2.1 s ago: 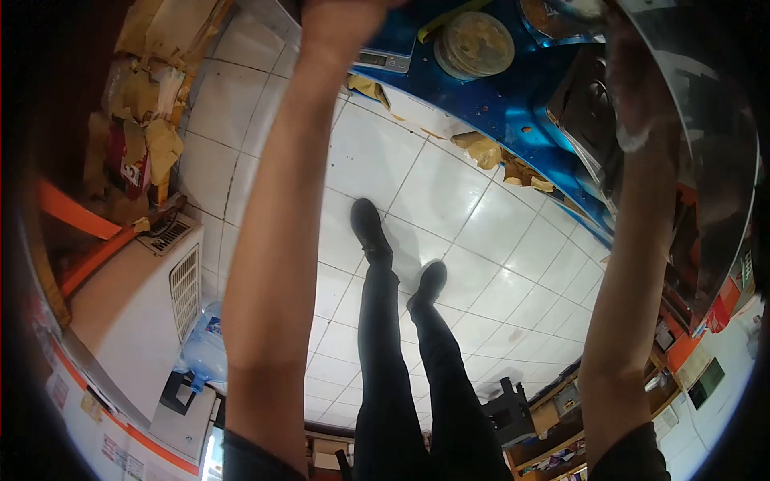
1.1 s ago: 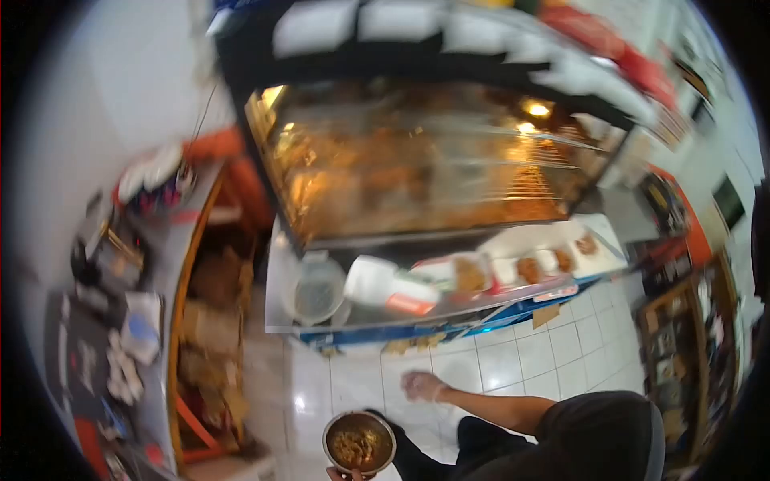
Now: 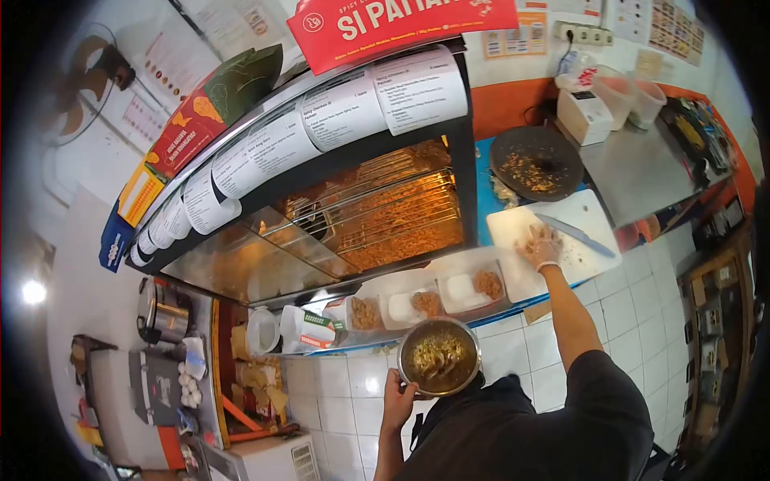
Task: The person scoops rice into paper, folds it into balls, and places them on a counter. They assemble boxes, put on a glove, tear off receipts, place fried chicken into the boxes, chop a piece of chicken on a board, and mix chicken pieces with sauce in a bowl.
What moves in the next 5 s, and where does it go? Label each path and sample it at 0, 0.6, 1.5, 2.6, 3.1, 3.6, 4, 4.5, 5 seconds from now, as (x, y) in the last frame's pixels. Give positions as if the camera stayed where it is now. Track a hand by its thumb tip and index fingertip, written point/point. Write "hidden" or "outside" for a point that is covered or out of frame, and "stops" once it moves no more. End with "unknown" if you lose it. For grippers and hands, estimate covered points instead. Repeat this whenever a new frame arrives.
round steel mixing bowl: (439, 357) (490, 345) (518, 353) (546, 251) stops
chopped fried chicken pieces: (534, 243) (540, 240) (520, 351) (546, 259) stops
rectangular steel pan of dark sauce: hidden hidden hidden hidden hidden (338, 334) (338, 334) (338, 334) (373, 333)
left hand: (415, 383)/(410, 377) (488, 371)/(479, 366) (523, 375)/(514, 372) (503, 337)/(489, 330) outside (264, 453)/(259, 456) (373, 440)/(367, 438) (399, 455)/(397, 453) (390, 343)/(368, 337)
right hand: (517, 254)/(530, 228) (537, 238)/(536, 232) (519, 269)/(512, 265) (552, 252)/(545, 245) (374, 382)/(369, 374) (363, 375)/(364, 373) (392, 315)/(395, 306) (415, 315)/(415, 307) (437, 313)/(431, 307)

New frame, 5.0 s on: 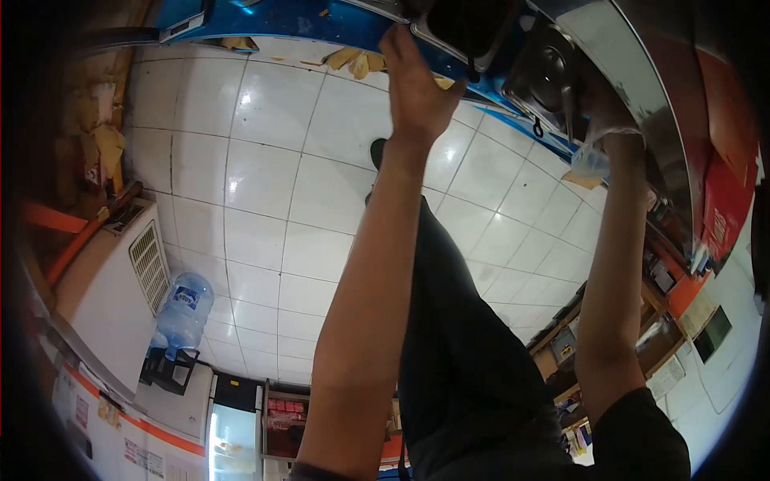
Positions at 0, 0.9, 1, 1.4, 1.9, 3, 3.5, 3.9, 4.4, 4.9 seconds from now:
rectangular steel pan of dark sauce: (464, 24) (403, 333) (400, 452) outside (686, 420) (739, 320) (710, 374) (688, 397) (662, 389) (486, 272)
metal spoon: hidden (429, 382) (459, 468) hidden (682, 406) (739, 288) (738, 292) (739, 293) (724, 253) (720, 240)
left hand: (458, 75)/(414, 21) (398, 335)/(363, 316) (404, 419)/(364, 425) outside (665, 429)/(677, 434) (724, 334)/(738, 331) (697, 375)/(701, 391) (677, 392)/(675, 417) (652, 375)/(644, 391) (506, 251)/(438, 242)
right hand: (588, 107)/(586, 87) (430, 399)/(446, 389) (470, 477)/(475, 461) unknown

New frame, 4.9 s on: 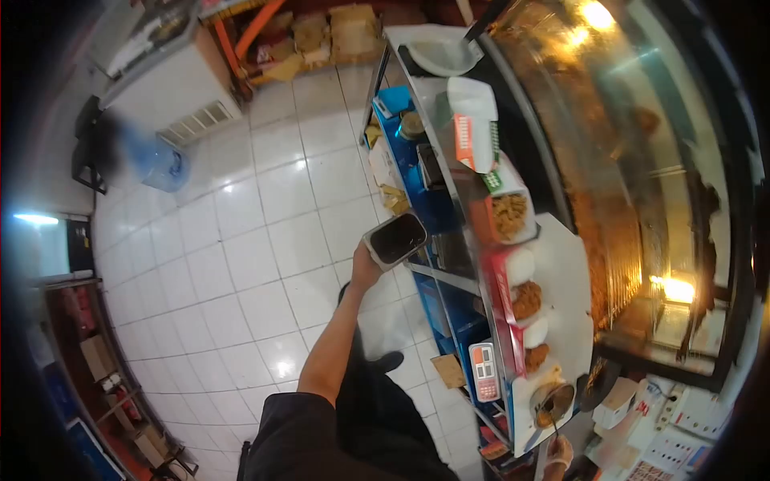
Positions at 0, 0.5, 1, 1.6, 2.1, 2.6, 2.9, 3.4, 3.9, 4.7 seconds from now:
round steel mixing bowl: (553, 404) (553, 404) (553, 404) (559, 397) (566, 391) stops
chopped fried chicken pieces: (550, 410) (550, 410) (550, 410) (559, 402) (560, 389) (553, 384) (555, 393) (564, 386) (563, 391) (565, 393)
rectangular steel pan of dark sauce: (396, 239) (433, 209) hidden hidden hidden hidden hidden hidden hidden hidden
metal spoon: (555, 426) (552, 422) (556, 418) (563, 412) (564, 398) (557, 391) (569, 387) (566, 396) (567, 399) (577, 391)
left hand: (399, 257)/(385, 231) (427, 221)/(427, 199) (385, 328)/(384, 328) (541, 404)/(547, 381) (547, 399)/(554, 377) (551, 404)/(556, 378) (550, 403)/(556, 376) stops
right hand: (556, 439)/(557, 439) (556, 433)/(556, 432) (553, 439)/(554, 433) (556, 425)/(551, 423) (560, 410)/(554, 409) (554, 403)/(549, 402) (566, 403)/(562, 401) (561, 409)/(558, 406) (566, 411)/(562, 407) (579, 401)/(575, 398)

